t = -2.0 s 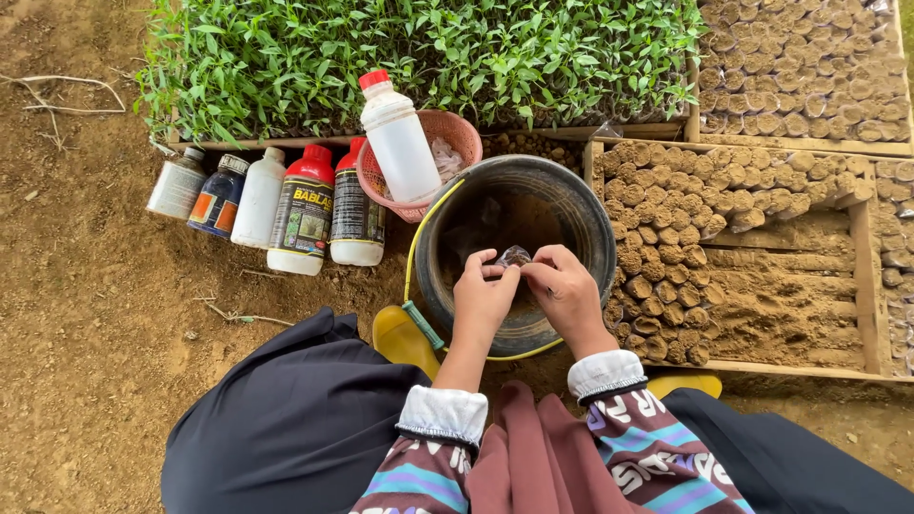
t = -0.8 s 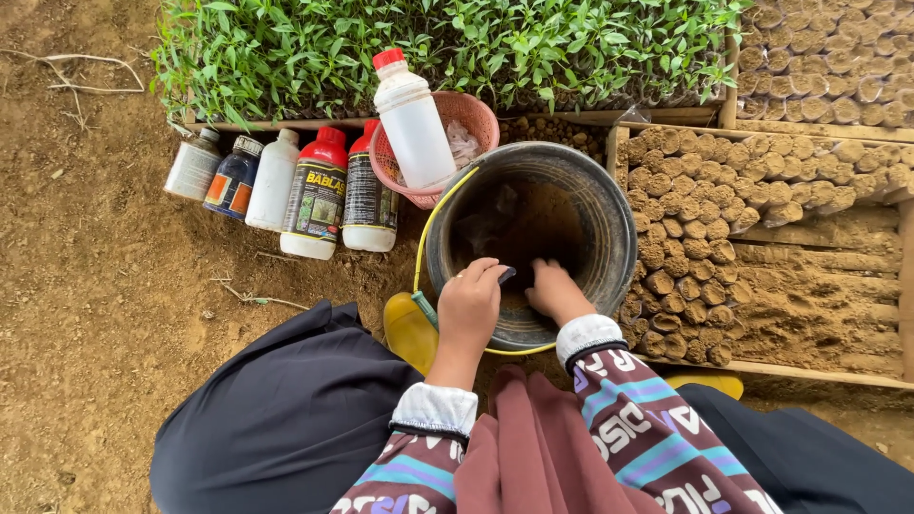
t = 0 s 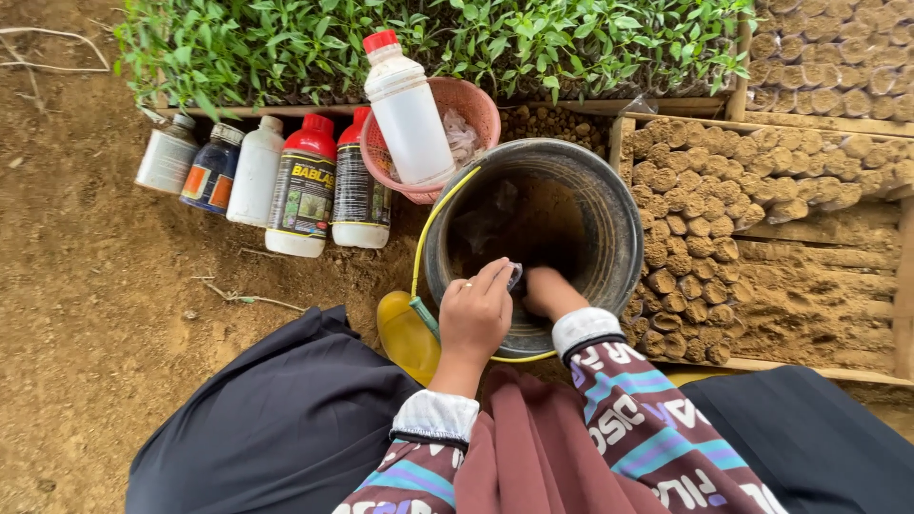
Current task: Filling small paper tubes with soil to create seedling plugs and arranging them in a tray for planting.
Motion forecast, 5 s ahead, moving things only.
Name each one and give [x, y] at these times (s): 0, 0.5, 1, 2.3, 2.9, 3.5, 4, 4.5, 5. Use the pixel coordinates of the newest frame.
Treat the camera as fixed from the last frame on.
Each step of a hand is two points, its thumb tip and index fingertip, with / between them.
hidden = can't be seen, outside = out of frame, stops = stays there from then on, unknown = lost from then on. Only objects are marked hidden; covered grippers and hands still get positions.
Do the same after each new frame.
right hand: [527, 302]/[530, 289] [530, 279]/[525, 267] [513, 283]/[508, 262] [506, 303]/[511, 296] [516, 277]/[509, 258] [516, 279]/[503, 253] [525, 290]/[537, 271] [505, 302]/[505, 291] [501, 275]/[507, 261]

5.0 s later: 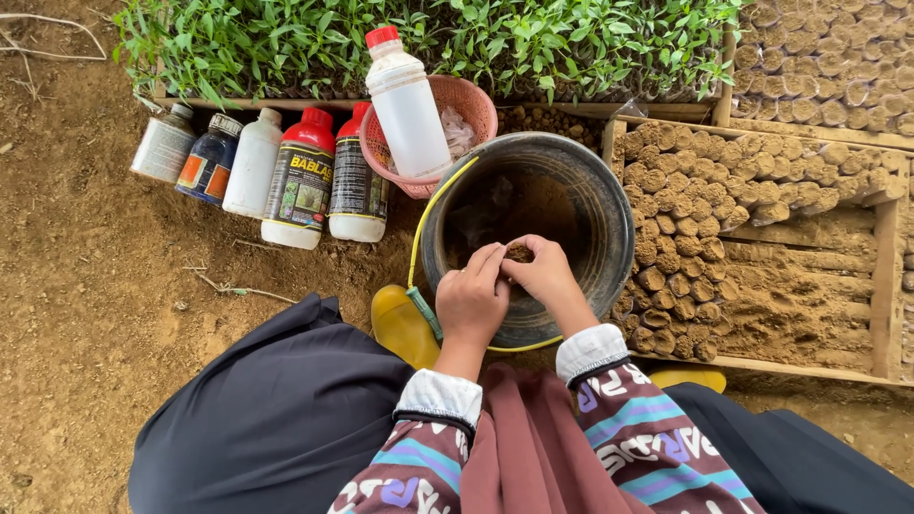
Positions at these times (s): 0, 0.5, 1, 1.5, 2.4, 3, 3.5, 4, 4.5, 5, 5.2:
right hand: [498, 266]/[503, 252] [511, 257]/[510, 249] [512, 260]/[513, 252] [511, 259]/[507, 245] [508, 269]/[501, 257] [538, 248]/[533, 238] [510, 288]/[531, 262] [500, 291]/[516, 278] [498, 289]/[512, 278] [491, 283]/[504, 272] [488, 280]/[502, 270]

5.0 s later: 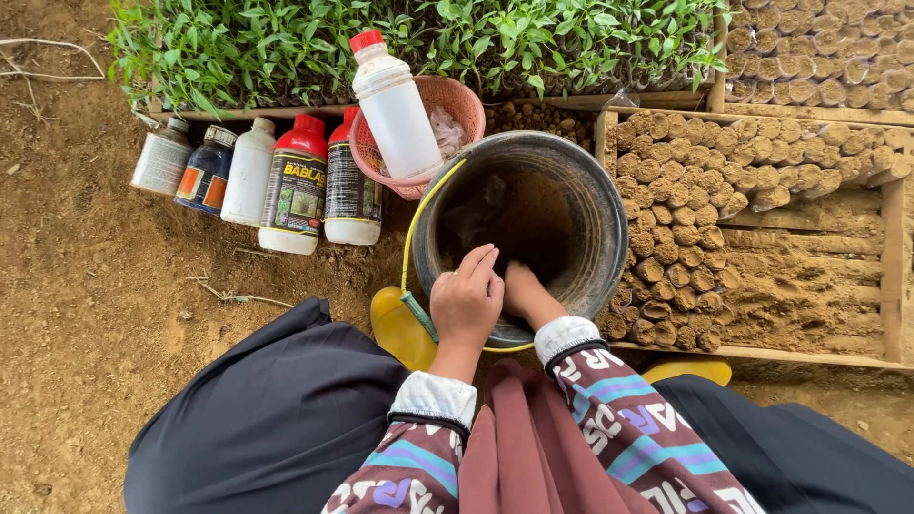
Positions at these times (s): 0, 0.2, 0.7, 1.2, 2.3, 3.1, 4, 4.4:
left hand: [485, 270]/[495, 249] [486, 271]/[494, 249] [489, 270]/[498, 247] [489, 270]/[499, 249] [501, 274]/[496, 253] [512, 279]/[500, 257] [511, 273]/[489, 226] [511, 273]/[484, 225]
right hand: [488, 284]/[501, 272] [485, 281]/[498, 270] [487, 279]/[485, 267] [490, 285]/[487, 277] [511, 282]/[515, 280] [515, 275]/[514, 281] [510, 271]/[511, 274] [507, 268]/[508, 275]

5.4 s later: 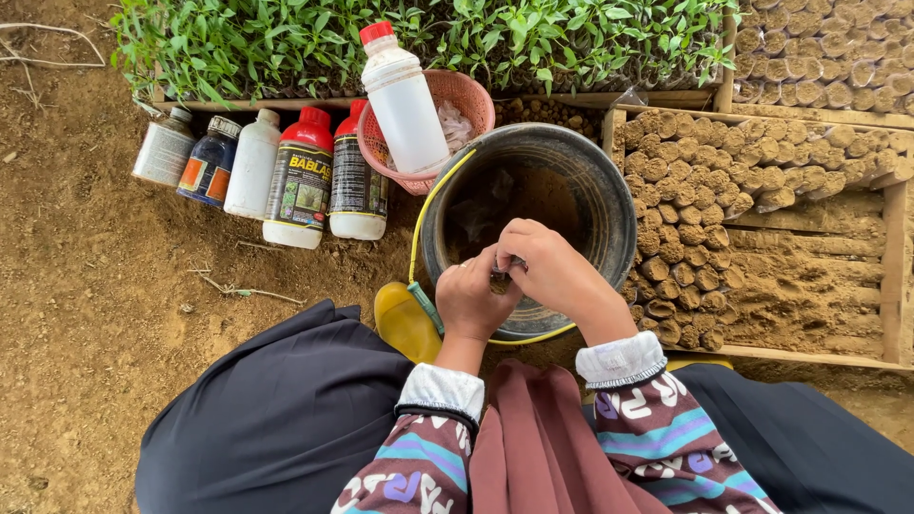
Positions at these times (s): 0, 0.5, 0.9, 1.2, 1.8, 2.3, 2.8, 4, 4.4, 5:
left hand: [515, 269]/[505, 253] [515, 267]/[503, 267] [513, 268]/[501, 271] stops

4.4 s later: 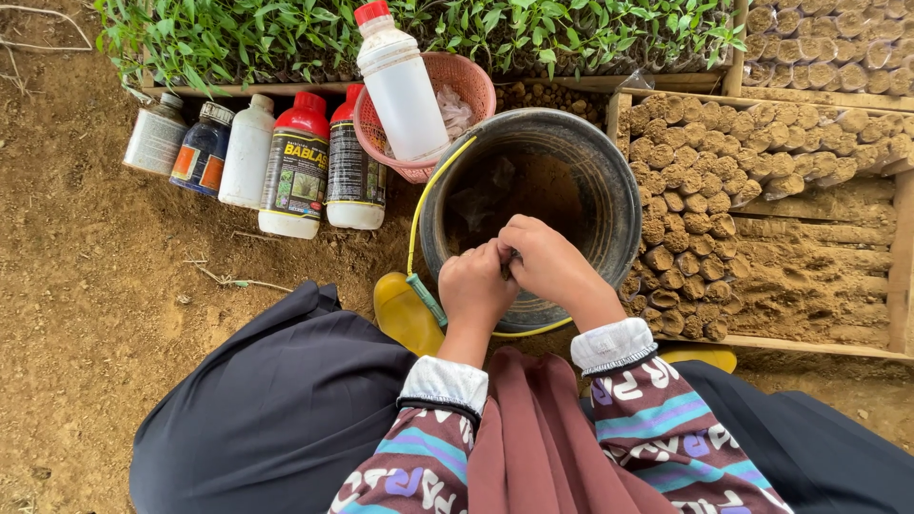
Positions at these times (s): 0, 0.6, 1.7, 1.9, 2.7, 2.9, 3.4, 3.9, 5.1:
left hand: [510, 264]/[500, 267] [509, 263]/[500, 265] [506, 261]/[498, 264] [507, 260]/[498, 264] [506, 261]/[497, 261] [506, 265]/[497, 258] [504, 265]/[496, 260] [506, 262]/[498, 262] [512, 253]/[504, 244]
right hand: [515, 262]/[512, 265] [515, 263]/[510, 264] [513, 263]/[508, 262] [513, 263]/[507, 262] [512, 263]/[508, 261] [512, 263]/[510, 260] [512, 264]/[510, 261] [513, 263]/[511, 262] [519, 257]/[517, 243]

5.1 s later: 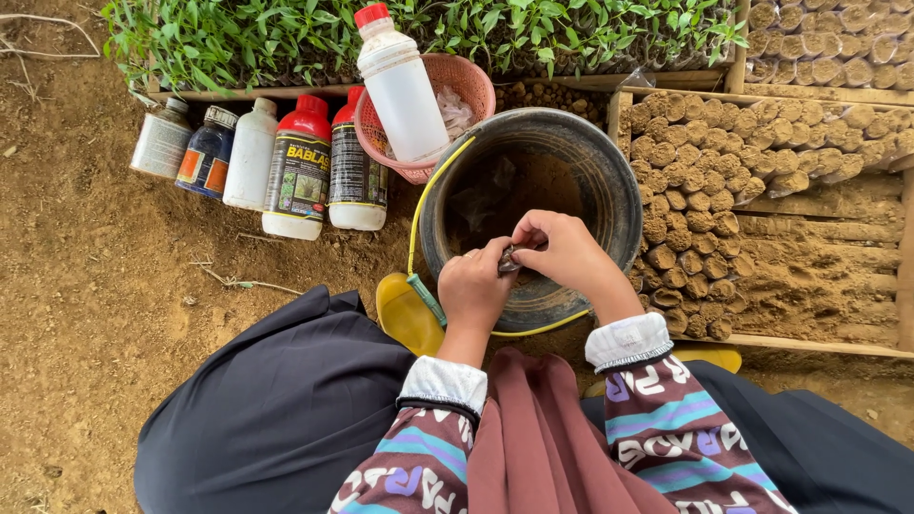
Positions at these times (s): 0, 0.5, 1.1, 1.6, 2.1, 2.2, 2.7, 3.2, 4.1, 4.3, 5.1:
right hand: [520, 258]/[518, 244] [527, 251]/[519, 241] [519, 255]/[519, 236] [524, 246]/[518, 232] [522, 248]/[516, 232] [525, 243]/[520, 229] [530, 256]/[527, 237] [506, 279]/[513, 265] [498, 262]/[510, 231] [498, 263]/[519, 226] [496, 264]/[523, 227]

